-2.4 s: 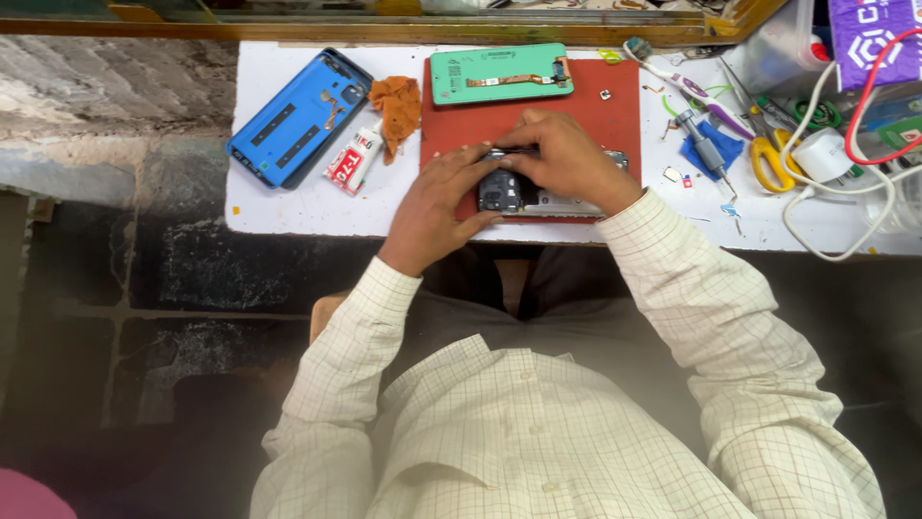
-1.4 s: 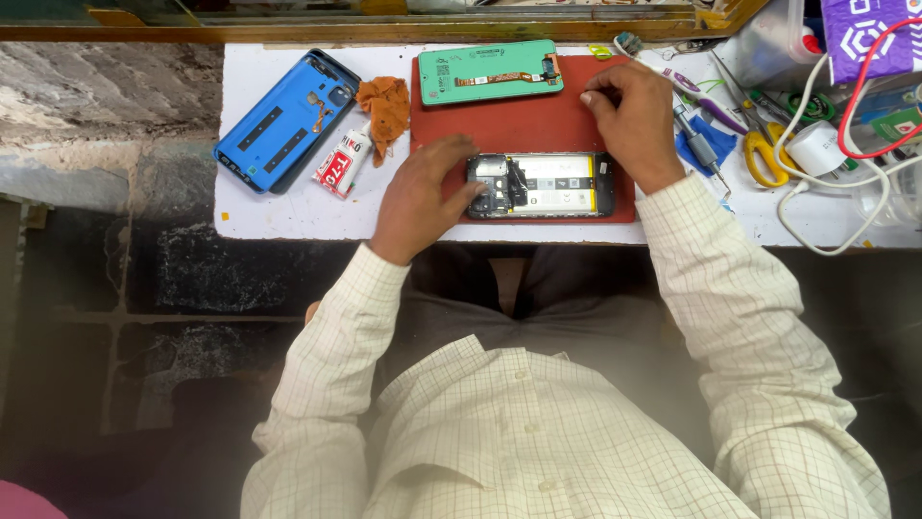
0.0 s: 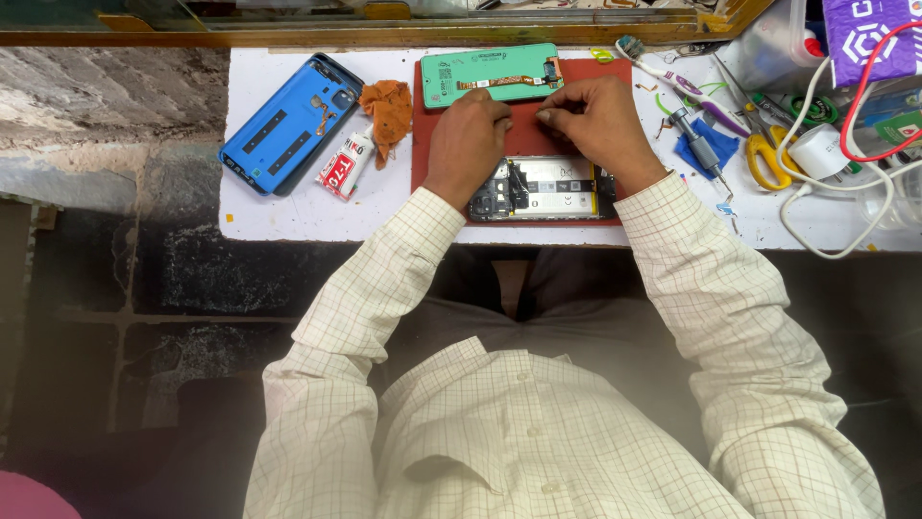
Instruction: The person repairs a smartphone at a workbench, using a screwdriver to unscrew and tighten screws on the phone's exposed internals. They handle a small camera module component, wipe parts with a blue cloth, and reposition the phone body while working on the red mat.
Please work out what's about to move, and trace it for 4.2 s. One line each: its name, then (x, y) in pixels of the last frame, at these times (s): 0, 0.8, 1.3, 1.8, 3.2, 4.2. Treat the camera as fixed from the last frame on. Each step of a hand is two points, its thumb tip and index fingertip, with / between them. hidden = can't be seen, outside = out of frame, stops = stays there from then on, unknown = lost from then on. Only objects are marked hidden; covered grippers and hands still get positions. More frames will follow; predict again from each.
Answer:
grey precision screwdriver: (702, 150) (702, 150) (702, 150) (702, 150) (702, 150) (735, 149)
left hand: (508, 119)/(506, 120) (533, 128)/(521, 111) (535, 125)/(529, 121) (526, 113)/(524, 119) (434, 122)/(438, 112) (494, 147)/(486, 139)
right hand: (533, 109)/(533, 108) (536, 109)/(529, 100) (541, 110)/(552, 91) (526, 119)/(523, 108) (735, 105)/(732, 96) (738, 150)/(757, 141)

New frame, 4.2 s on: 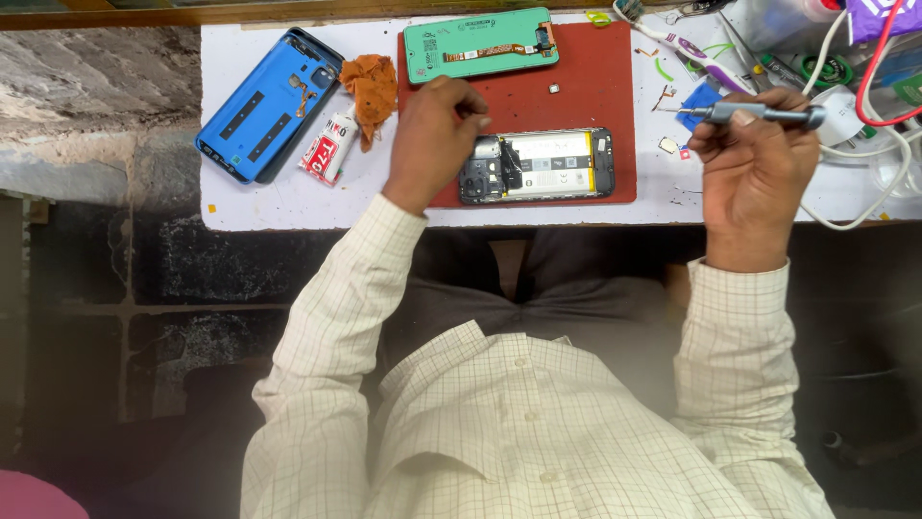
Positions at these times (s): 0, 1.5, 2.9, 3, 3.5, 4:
grey precision screwdriver: (743, 112) (596, 181) (592, 181) (597, 175) (555, 180) (541, 182)
left hand: (486, 120)/(477, 113) (516, 180)/(493, 166) (518, 177)/(501, 163) (503, 176)/(491, 163) (457, 196)/(448, 185) (475, 210)/(493, 178)
right hand: (746, 114)/(767, 103) (599, 184)/(625, 157) (591, 183)/(625, 160) (594, 180)/(630, 157) (548, 190)/(556, 167) (538, 195)/(543, 172)

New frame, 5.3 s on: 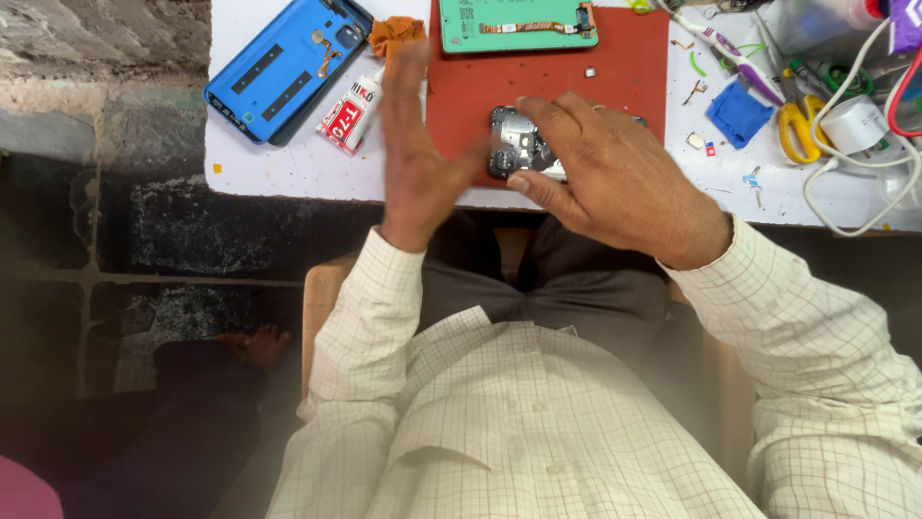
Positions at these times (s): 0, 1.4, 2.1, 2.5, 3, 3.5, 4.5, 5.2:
grey precision screwdriver: hidden (659, 120) (678, 135) (648, 123) (625, 119) (614, 122) (576, 85) (560, 82)
left hand: (502, 135)/(426, 42) (515, 97)/(506, 78) (538, 72)/(530, 70) (536, 90)/(511, 84) (536, 98)/(511, 94) (526, 97)/(507, 93) (497, 155)/(490, 136) (499, 154)/(490, 136)
right hand: (512, 183)/(525, 104) (642, 124)/(671, 89) (665, 135)/(700, 105) (646, 124)/(681, 94) (622, 125)/(655, 102) (605, 136)/(636, 125) (560, 100)/(574, 69) (539, 97)/(550, 66)

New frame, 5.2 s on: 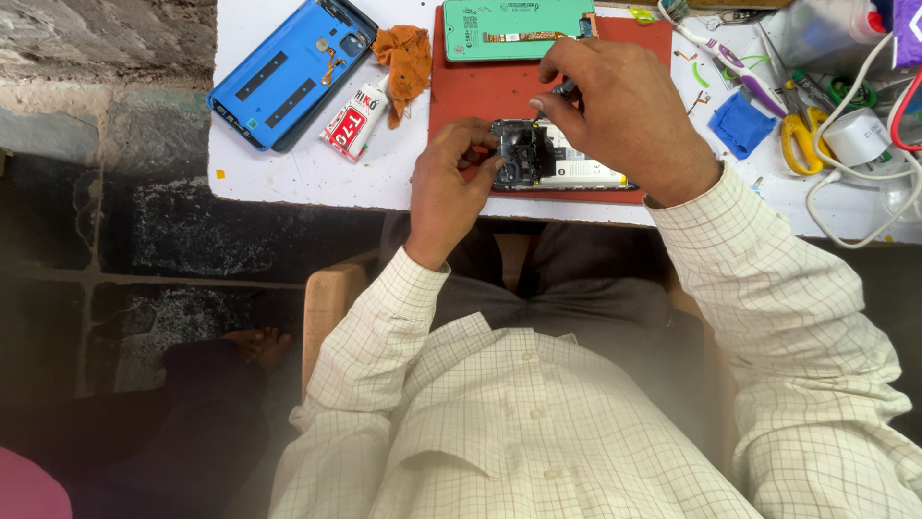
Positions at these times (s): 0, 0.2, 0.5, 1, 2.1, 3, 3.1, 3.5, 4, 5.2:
grey precision screwdriver: (560, 91) (553, 92) (553, 87) (546, 96) (610, 136) (577, 135) (577, 135) (573, 135) (559, 98) (506, 84)
left hand: (500, 162)/(491, 144) (501, 156)/(487, 128) (520, 91)/outside (458, 80)/(440, 39) (476, 120)/(450, 111) (492, 130)/(462, 119) (491, 128)/(462, 118) (488, 127)/(461, 118) (488, 155)/(473, 141) (501, 92)/(442, 12)
right hand: (539, 105)/(550, 74) (532, 104)/(544, 75) (511, 98)/(543, 45) (536, 111)/(523, 59) (614, 131)/(635, 107) (574, 145)/(600, 117) (573, 146)/(600, 117) (566, 147)/(593, 125) (543, 109)/(557, 73) (461, 97)/(488, 40)

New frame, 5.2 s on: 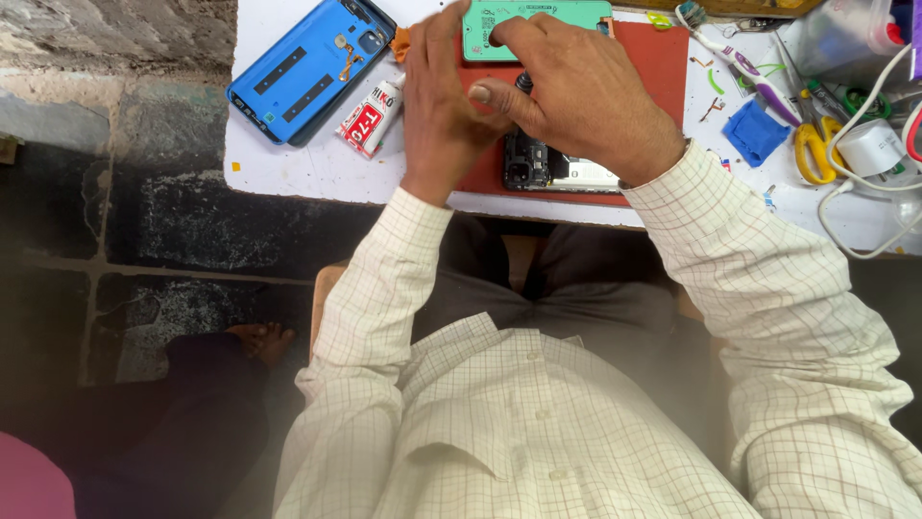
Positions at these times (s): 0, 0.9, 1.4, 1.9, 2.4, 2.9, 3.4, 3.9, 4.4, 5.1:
grey precision screwdriver: (521, 85) (521, 84) (548, 69) (700, 129) (647, 154) (599, 155) (596, 153) (571, 153) (550, 149) (529, 151)
left hand: (515, 94)/(460, 11) (518, 190)/(503, 115) (501, 136)/(486, 96) (485, 66)/(473, 75) (505, 141)/(494, 134) (513, 155)/(487, 115) (512, 155)/(485, 114) (469, 150)/(462, 141) (467, 152)/(461, 144) (497, 173)/(475, 75)
right hand: (476, 97)/(504, 41) (508, 106)/(508, 48) (532, 64)/(547, 25) (687, 121)/(715, 108) (644, 150)/(674, 127) (596, 155)/(624, 122) (588, 163)/(617, 129) (552, 168)/(565, 126) (529, 168)/(530, 129) (473, 175)/(491, 108)

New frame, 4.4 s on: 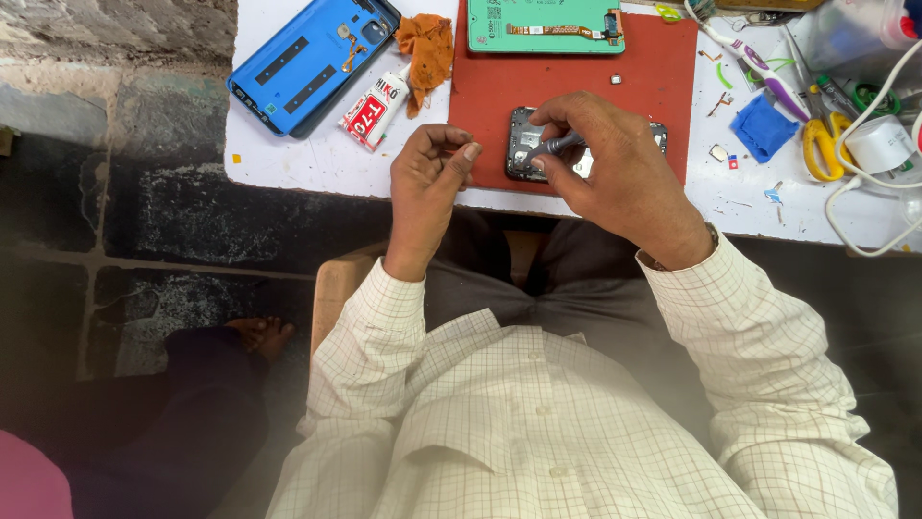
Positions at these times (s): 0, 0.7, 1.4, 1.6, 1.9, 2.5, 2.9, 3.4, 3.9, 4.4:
grey precision screwdriver: (559, 143) (538, 145) (517, 148) (516, 136) (517, 134) (662, 85) (597, 64) (637, 79) (635, 94) (637, 97)
left hand: (474, 147)/(467, 138) (504, 168)/(483, 67) (506, 185)/(491, 98) (525, 179)/(510, 122) (519, 166)/(511, 125) (531, 189)/(510, 93) (529, 181)/(508, 98) (533, 95)/(535, 86) (539, 85)/(539, 89) (545, 101)/(539, 99)
right hand: (538, 163)/(540, 122) (481, 169)/(499, 101) (508, 167)/(482, 112) (510, 154)/(492, 113) (508, 145)/(496, 110) (645, 86)/(675, 52) (587, 67)/(606, 31) (626, 85)/(663, 58) (621, 100)/(661, 67) (626, 94)/(663, 61)

